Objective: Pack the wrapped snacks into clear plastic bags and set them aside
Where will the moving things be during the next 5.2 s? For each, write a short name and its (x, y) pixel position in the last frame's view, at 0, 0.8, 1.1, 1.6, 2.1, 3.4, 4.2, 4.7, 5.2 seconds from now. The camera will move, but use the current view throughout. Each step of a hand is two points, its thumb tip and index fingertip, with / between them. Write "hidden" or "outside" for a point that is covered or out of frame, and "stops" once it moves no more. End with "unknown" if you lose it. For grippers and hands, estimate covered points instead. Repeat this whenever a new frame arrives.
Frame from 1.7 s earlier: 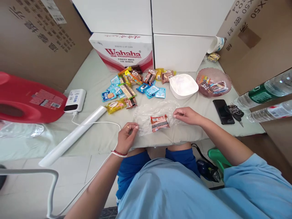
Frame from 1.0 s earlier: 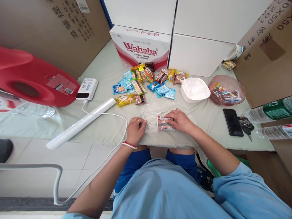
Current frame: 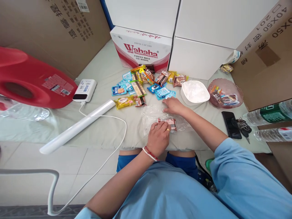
red-brown snack packet: (168, 124) (166, 124) (166, 126) (166, 126) (168, 124) (169, 129) (227, 101) hidden hidden
clear plastic bag: (164, 120) (167, 125) (165, 126) (170, 125) (174, 124) (169, 129) (227, 102) hidden hidden
left hand: (168, 131)/(172, 127) (162, 137)/(170, 131) (140, 124)/(145, 122) (158, 127)/(154, 129) (170, 133)/(174, 127) (170, 131)/(170, 127) (144, 132)/(146, 126) (142, 134)/(146, 132) (142, 135)/(146, 132)
right hand: (164, 110)/(163, 104) (168, 129)/(160, 127) (170, 130)/(162, 130) (170, 130)/(162, 132) (184, 120)/(184, 114) (173, 127)/(171, 127) (228, 104)/(229, 103) unknown

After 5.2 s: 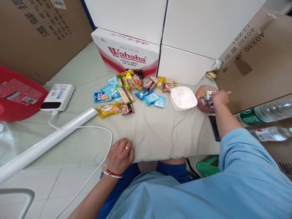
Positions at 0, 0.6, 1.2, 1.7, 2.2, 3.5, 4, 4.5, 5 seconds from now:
clear plastic bag: hidden (181, 98) (175, 131) (158, 144) (158, 147) (155, 144) (154, 150) (157, 143) (148, 140)
left hand: (130, 146)/(134, 143) (130, 146)/(134, 144) (135, 147)/(138, 146) (160, 151)/(157, 153) (159, 153)/(158, 157) (142, 149)/(138, 149) (153, 152)/(150, 149) (160, 160)/(153, 149) (148, 145)/(149, 145)

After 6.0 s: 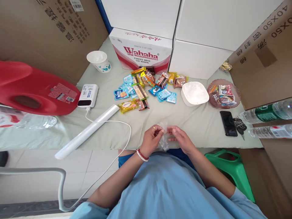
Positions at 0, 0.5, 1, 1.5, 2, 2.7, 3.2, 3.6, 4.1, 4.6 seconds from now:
clear plastic bag: (163, 136) (163, 134) (169, 133) (169, 134) (165, 133) (165, 130) (163, 131) stops
white paper cup with blue pattern: (99, 61) (99, 61) (99, 61) (99, 61) (99, 61) (99, 61) (99, 61) (99, 61) (94, 60) (194, 79)
left hand: (165, 130)/(163, 133) (141, 129)/(139, 131) (150, 144)/(158, 133) (152, 134)/(153, 137) (140, 119)/(137, 122) (144, 124)/(143, 120) (151, 130)/(150, 120) (149, 132)/(147, 121) stops
right hand: (169, 131)/(166, 131) (182, 123)/(183, 127) (185, 122)/(187, 125) (186, 121)/(189, 124) (194, 117)/(194, 119) (170, 145)/(164, 141) (166, 130)/(163, 124) (141, 87)/(142, 90) (99, 66)/(102, 66) (195, 90)/(200, 90)

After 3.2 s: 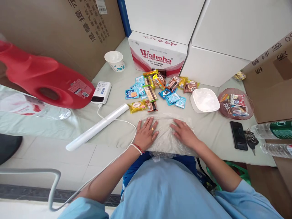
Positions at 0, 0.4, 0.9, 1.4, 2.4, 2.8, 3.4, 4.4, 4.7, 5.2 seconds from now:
white paper cup with blue pattern: (115, 61) (115, 61) (111, 59) (209, 86) (220, 96) (223, 93) (228, 90) hidden hidden hidden
pink bowl of snacks: (235, 104) (235, 104) (235, 104) (235, 104) (235, 104) (235, 104) (235, 104) (235, 104) (235, 104) (235, 93)
right hand: (173, 134)/(169, 128) (152, 89)/(153, 91) (115, 65)/(117, 65) (207, 97)/(213, 98) (219, 107)/(227, 108) (219, 106)/(226, 106) (230, 103)/(240, 105) unknown

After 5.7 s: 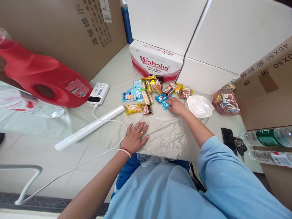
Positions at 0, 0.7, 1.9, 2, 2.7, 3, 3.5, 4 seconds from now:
bunch of light blue snack packets: (166, 104) (164, 102) (158, 133) (157, 133) (160, 134) stops
light blue snack packet: (176, 107) (176, 107) (176, 107) (176, 107) (178, 104) (170, 128) (158, 132) (161, 132)
left hand: (147, 136)/(149, 125) (147, 136)/(149, 126) (148, 136)/(149, 126) (148, 137)/(149, 126) (149, 138)/(149, 125) (149, 138)/(149, 126) (149, 138)/(148, 125) (138, 157)/(150, 149)
right hand: (170, 106)/(166, 100) (168, 104)/(166, 101) (160, 140)/(158, 131) (161, 141)/(157, 133) (179, 106)/(181, 105) (173, 127)/(168, 122) (162, 141)/(156, 130) (179, 157)/(175, 153)

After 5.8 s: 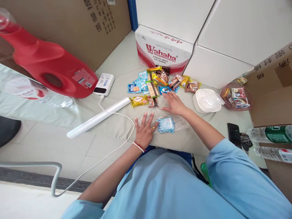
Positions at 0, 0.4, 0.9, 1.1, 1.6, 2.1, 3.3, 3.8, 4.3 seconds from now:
clear plastic bag: (168, 123) (166, 126) (169, 126) (169, 126) (170, 125) (161, 125) (242, 93) (238, 93) (238, 93)
bunch of light blue snack packets: (166, 125) (164, 127) (165, 126) (166, 125) (167, 125) (161, 125) (242, 93) (238, 92) (238, 92)
light blue snack packet: (166, 124) (165, 126) (164, 126) (164, 125) (165, 124) (160, 125) (242, 92) (238, 92) (238, 92)
left hand: (152, 128)/(159, 123) (151, 129)/(159, 125) (154, 122)/(149, 116) (160, 126)/(160, 124) (168, 134)/(170, 127) (163, 138)/(168, 137) (151, 132)/(155, 127) stops
right hand: (163, 110)/(161, 99) (165, 123)/(162, 123) (168, 134)/(160, 133) (166, 134)/(162, 134) (182, 126)/(181, 123) (162, 122)/(160, 123) (246, 92)/(240, 94) (223, 95)/(222, 96) (213, 101)/(215, 102)

